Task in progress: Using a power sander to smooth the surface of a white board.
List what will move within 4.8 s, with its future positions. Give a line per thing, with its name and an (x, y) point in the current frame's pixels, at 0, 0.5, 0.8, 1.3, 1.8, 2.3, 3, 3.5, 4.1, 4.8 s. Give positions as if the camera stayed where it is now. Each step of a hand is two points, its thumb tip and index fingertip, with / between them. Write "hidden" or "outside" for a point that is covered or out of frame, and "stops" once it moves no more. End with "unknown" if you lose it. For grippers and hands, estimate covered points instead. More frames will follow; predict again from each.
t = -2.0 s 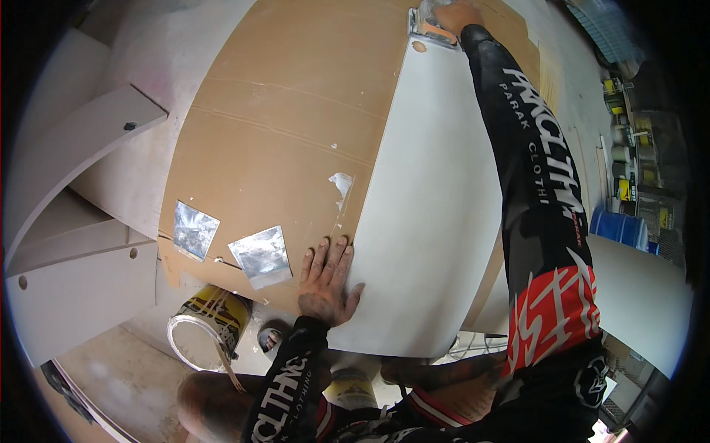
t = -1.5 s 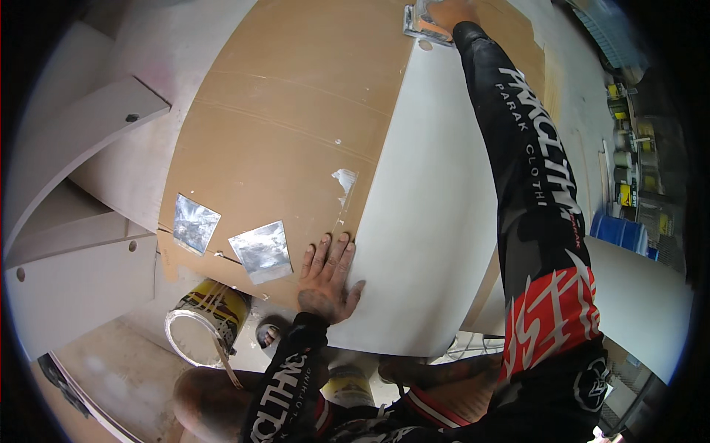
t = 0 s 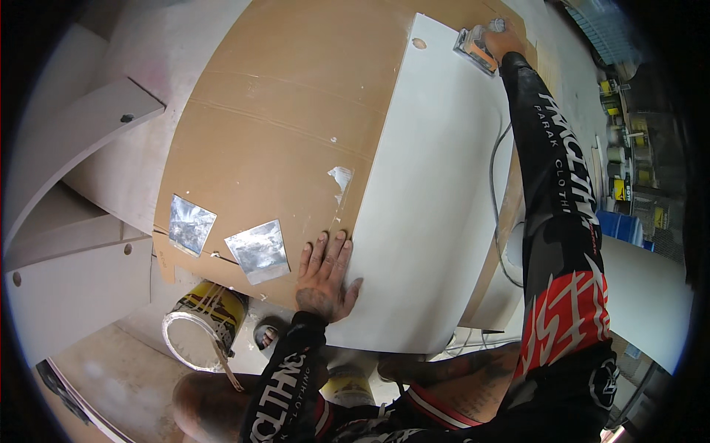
gray and orange power sander: (479, 45) (425, 31) (422, 49) (405, 154) (407, 51) (414, 41) (399, 206) (415, 67) (439, 101) (444, 152)
right hand: (484, 29)/(506, 15) (423, 21)/(431, 8) (431, 40)/(448, 16) (400, 170)/(422, 113) (407, 51)/(426, 13) (415, 31)/(432, 9) (395, 230)/(418, 177) (415, 64)/(437, 30) (438, 105)/(463, 63) (434, 170)/(467, 122)

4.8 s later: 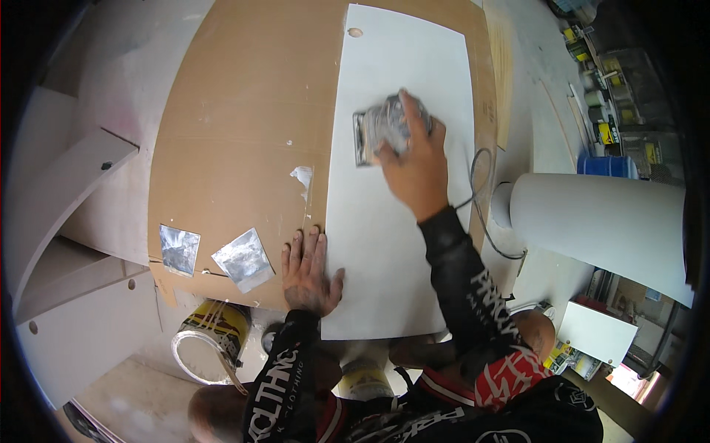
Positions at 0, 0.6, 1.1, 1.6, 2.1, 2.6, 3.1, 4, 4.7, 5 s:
gray and orange power sander: (388, 130) (377, 18) (380, 49) (393, 210) (413, 71) (431, 23) (424, 138) (396, 66) (369, 197) (363, 217)
right hand: (384, 149)/(403, 95) outside (386, 48)/(401, 10) (392, 231)/(414, 179) (417, 79)/(435, 38) (421, 5)/outside (429, 154)/(450, 106) (396, 65)/(416, 28) (379, 212)/(396, 158) (370, 233)/(388, 183)

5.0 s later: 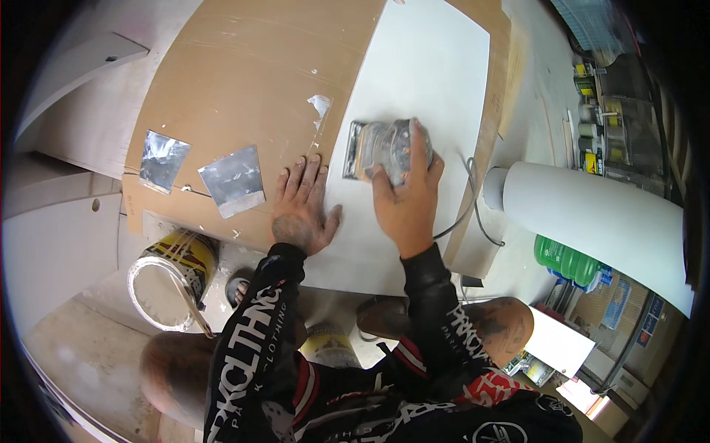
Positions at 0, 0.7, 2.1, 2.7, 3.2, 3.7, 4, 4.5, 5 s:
gray and orange power sander: (385, 151) (415, 7) (390, 21) (400, 118) (416, 138) (439, 35) (434, 60) (415, 205) (455, 60)
right hand: (386, 169)/(420, 121) outside (397, 14)/outside (395, 136)/(429, 86) (405, 158)/(443, 111) (443, 33)/(454, 11) (439, 62)/(471, 40) (404, 231)/(444, 186) (453, 69)/(484, 41)

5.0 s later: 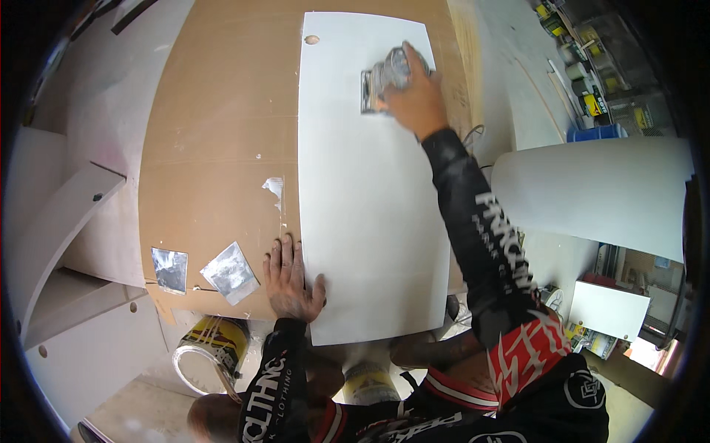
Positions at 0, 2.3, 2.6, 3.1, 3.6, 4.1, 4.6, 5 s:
gray and orange power sander: (387, 81) (432, 37) (442, 115) (450, 236) (439, 88) (449, 205) (446, 310) (421, 153)
right hand: (389, 91)/(407, 44) (425, 29)/(432, 30) (449, 124)/(468, 85) (458, 253)/(482, 213) (447, 90)/(466, 58) (451, 220)/(478, 178) (448, 326)/(473, 295) (425, 162)/(448, 116)

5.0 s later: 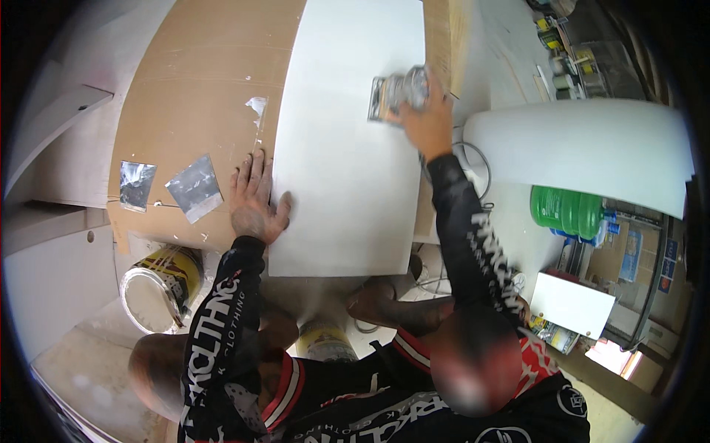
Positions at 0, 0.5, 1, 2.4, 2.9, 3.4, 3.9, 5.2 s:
gray and orange power sander: (399, 95) (410, 30) (377, 203) (424, 13) (373, 188) (367, 179) (377, 25) (314, 262)
left hand: (283, 195)/(266, 158) (300, 192)/(283, 155) (288, 191)/(269, 157) (305, 195)/(289, 155) (282, 187)/(272, 152) (288, 192)/(274, 159) (285, 204)/(269, 170) (262, 187)/(268, 169)
right hand: (402, 104)/(428, 67) (400, 31)/(413, 18) (385, 226)/(408, 183) (408, 23)/(430, 20) (361, 218)/(389, 165) (362, 205)/(395, 156) (378, 23)/outside (325, 285)/(333, 241)

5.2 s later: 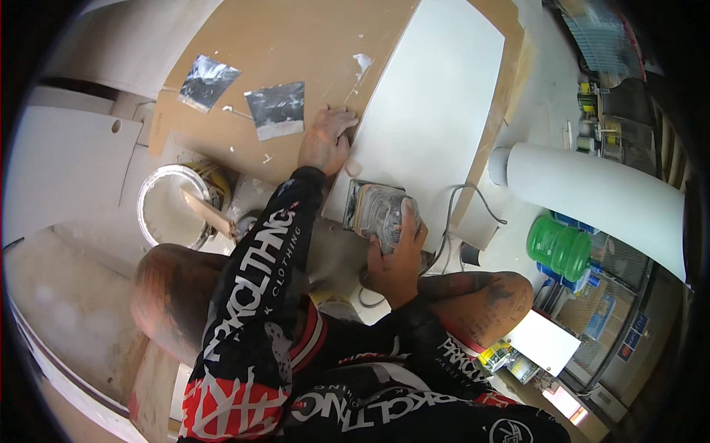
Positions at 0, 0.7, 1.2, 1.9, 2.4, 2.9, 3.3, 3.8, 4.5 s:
gray and orange power sander: (380, 213) (400, 128) (379, 162) (407, 103) (430, 12) outside outside (441, 57) (420, 198)
left hand: (339, 134)/(353, 120) (321, 123)/(328, 116) (307, 110)/(315, 103) (336, 120)/(333, 109) (360, 151)/(363, 123) (361, 157)/(366, 132) (360, 158)/(366, 131) (356, 146)/(363, 121) (300, 162)/(299, 156)
right hand: (381, 239)/(409, 199) (398, 139)/(438, 101) (376, 178)/(416, 134) (402, 116)/(438, 80) (433, 10)/outside outside outside (440, 68)/(469, 40) (407, 214)/(448, 185)

